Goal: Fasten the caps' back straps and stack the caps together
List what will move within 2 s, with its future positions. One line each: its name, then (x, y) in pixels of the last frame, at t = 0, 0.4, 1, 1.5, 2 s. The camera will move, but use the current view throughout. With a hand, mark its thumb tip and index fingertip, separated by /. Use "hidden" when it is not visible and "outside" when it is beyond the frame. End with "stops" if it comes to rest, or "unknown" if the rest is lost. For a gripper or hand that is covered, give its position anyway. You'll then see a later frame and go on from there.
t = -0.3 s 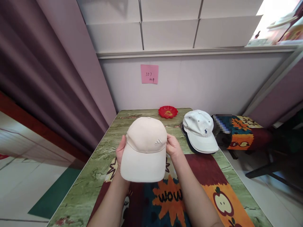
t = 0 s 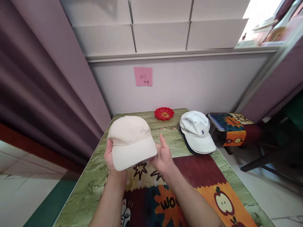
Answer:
beige baseball cap: (131, 141) (150, 129) (198, 124) (199, 129) (200, 131)
left hand: (111, 141)/(121, 129) (133, 140)/(143, 133) (154, 178)/(156, 179) (154, 180)/(156, 180) (154, 182)/(156, 181)
right hand: (160, 134)/(148, 135) (171, 129)/(169, 127) (210, 136)/(210, 134) (211, 140)/(213, 142) (218, 149)/(213, 153)

